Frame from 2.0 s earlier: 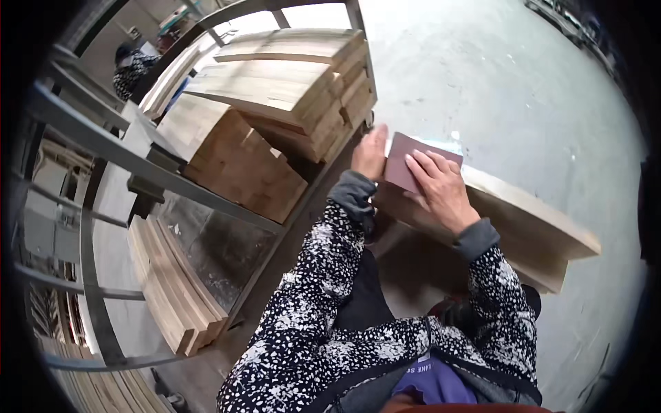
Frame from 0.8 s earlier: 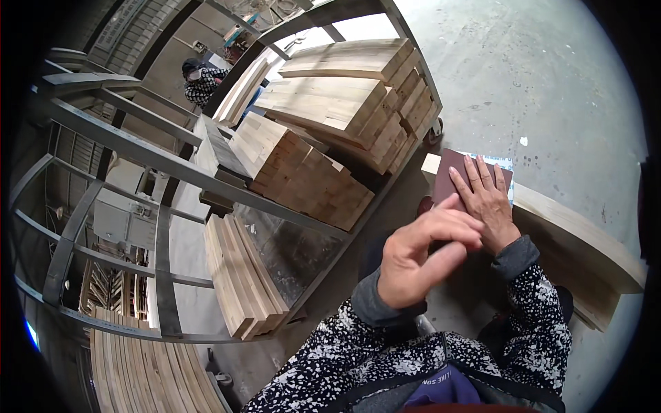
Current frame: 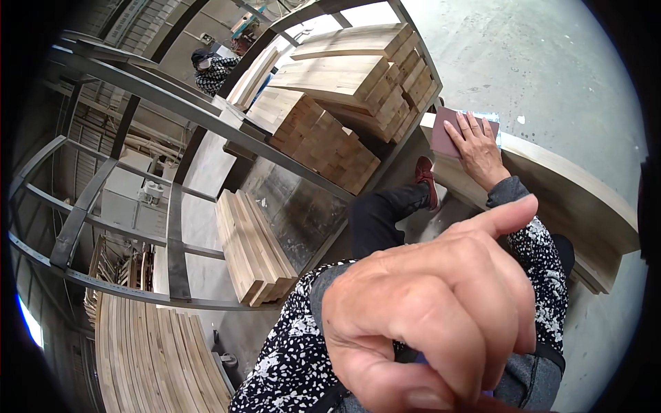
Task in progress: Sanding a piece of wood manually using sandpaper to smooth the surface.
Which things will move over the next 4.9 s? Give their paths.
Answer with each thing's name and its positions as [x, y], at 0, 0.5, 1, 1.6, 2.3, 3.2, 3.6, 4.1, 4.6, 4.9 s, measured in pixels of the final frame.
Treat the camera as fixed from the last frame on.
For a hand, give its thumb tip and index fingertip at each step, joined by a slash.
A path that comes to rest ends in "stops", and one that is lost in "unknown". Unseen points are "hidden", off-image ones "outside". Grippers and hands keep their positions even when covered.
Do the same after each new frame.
maroon sandpaper with blue-white backing: [465, 134] [465, 136] [462, 136] [464, 136] [466, 135] [473, 137] [541, 156] [463, 138] [640, 219] hidden
left hand: [388, 410]/[430, 403] [288, 399]/[328, 408] [265, 333]/[299, 323] [225, 319]/[235, 302] [466, 245]/[494, 211] [441, 127]/[448, 114] [418, 130]/[419, 123] [423, 124]/[430, 121] [413, 124]/[424, 127] [417, 133]/[421, 137]

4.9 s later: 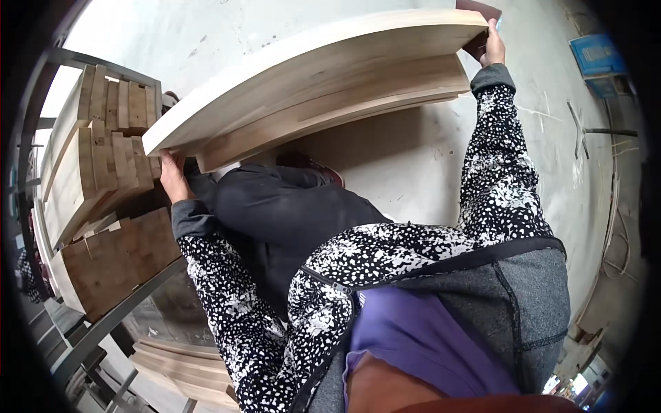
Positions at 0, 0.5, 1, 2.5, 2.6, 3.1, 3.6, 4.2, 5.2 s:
maroon sandpaper with blue-white backing: [479, 19] [489, 36] [475, 31] [384, 22] [383, 25] [383, 26] [384, 26] [176, 150] [223, 104]
pale laminated wooden board: [315, 70] [330, 88] [327, 82] [316, 72] stops
left hand: [161, 152]/[172, 147] [173, 128]/[183, 142] [184, 128]/[189, 135] [241, 238]/[225, 232] [246, 245]/[230, 239] [265, 241]/[245, 232] [272, 213]/[257, 204] [277, 212]/[261, 218] [210, 212]/[197, 219]
right hand: [492, 20]/[478, 20] [491, 29]/[485, 38] [469, 31]/[477, 35] [371, 33]/[369, 14] [369, 36]/[368, 17] unknown

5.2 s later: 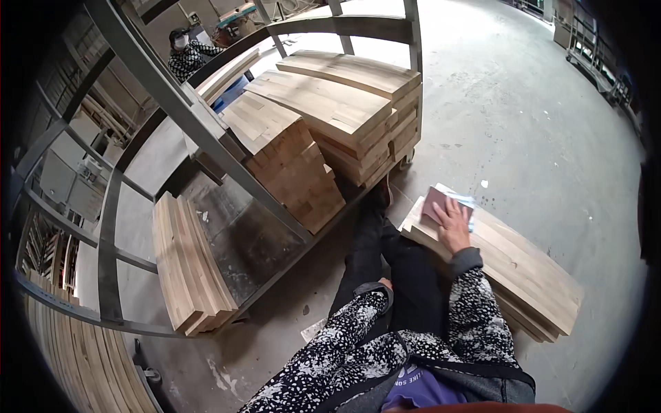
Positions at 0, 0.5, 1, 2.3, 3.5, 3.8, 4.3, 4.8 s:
maroon sandpaper with blue-white backing: [447, 209] [561, 290] [446, 215] [566, 322] [494, 253] [484, 246] [519, 261] [554, 288]
left hand: [347, 238]/[333, 229] [347, 234]/[335, 226] [337, 225]/[327, 219] [343, 202]/[338, 196] [389, 245]/[386, 231] [413, 231]/[398, 208] [422, 231]/[405, 209] [415, 227]/[403, 211]
right hand: [443, 226]/[438, 203] [550, 290]/[562, 277] [436, 234]/[437, 211] [553, 320]/[563, 308] [481, 259]/[487, 240] [470, 257]/[474, 237] [503, 264]/[512, 251] [542, 286]/[552, 275]

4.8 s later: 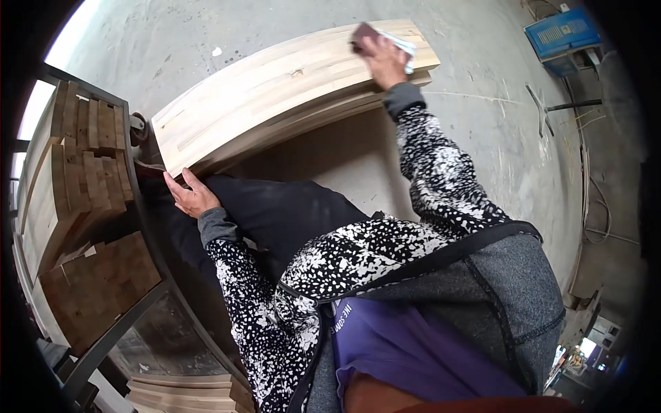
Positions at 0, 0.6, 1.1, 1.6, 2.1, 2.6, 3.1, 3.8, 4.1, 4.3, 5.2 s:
maroon sandpaper with blue-white backing: [381, 46] [180, 133] [398, 37] [208, 107] [347, 53] [302, 78] [275, 95] [425, 58] [218, 136] [231, 126] [214, 110]
right hand: [366, 56]/[365, 39] [185, 152]/[167, 135] [380, 38]/[388, 24] [212, 130]/[193, 118] [333, 68]/[330, 48] [307, 98]/[281, 81] [269, 116]/[253, 97] [412, 65]/[412, 50] [230, 160]/[207, 144] [239, 151]/[215, 138] [218, 133]/[198, 120]

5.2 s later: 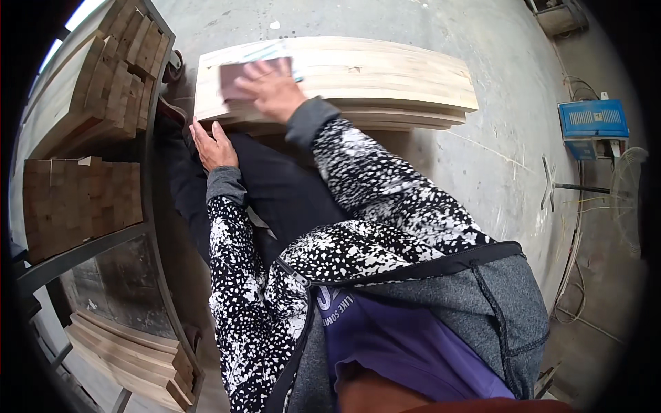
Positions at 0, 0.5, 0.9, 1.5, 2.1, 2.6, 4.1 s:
maroon sandpaper with blue-white backing: [257, 75] [388, 64] [238, 73] [289, 51] [448, 68] [230, 98] [459, 66]
right hand: [253, 99]/[238, 80] [373, 73]/[374, 57] [246, 89]/[230, 71] [282, 67]/[271, 52] [435, 68]/[438, 57] [228, 128]/[212, 107] [448, 65]/[451, 56]

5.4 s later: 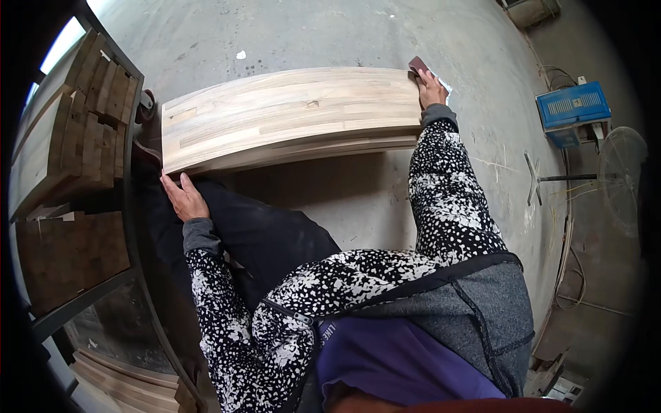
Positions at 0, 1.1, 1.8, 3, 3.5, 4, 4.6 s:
maroon sandpaper with blue-white backing: [429, 78] [205, 162] [180, 131] [340, 65] [260, 94] [347, 79] [187, 150]
left hand: [182, 174]/[163, 171] [190, 179]/[163, 171] [191, 175]/[166, 168] [175, 224]/[161, 222] [179, 220]/[164, 219] stops
right hand: [418, 80]/[419, 69] [215, 182]/[194, 172] [186, 144]/[167, 134] [333, 70]/[323, 55] [254, 112]/[243, 92] [345, 87]/[332, 73] [191, 172]/[173, 158]

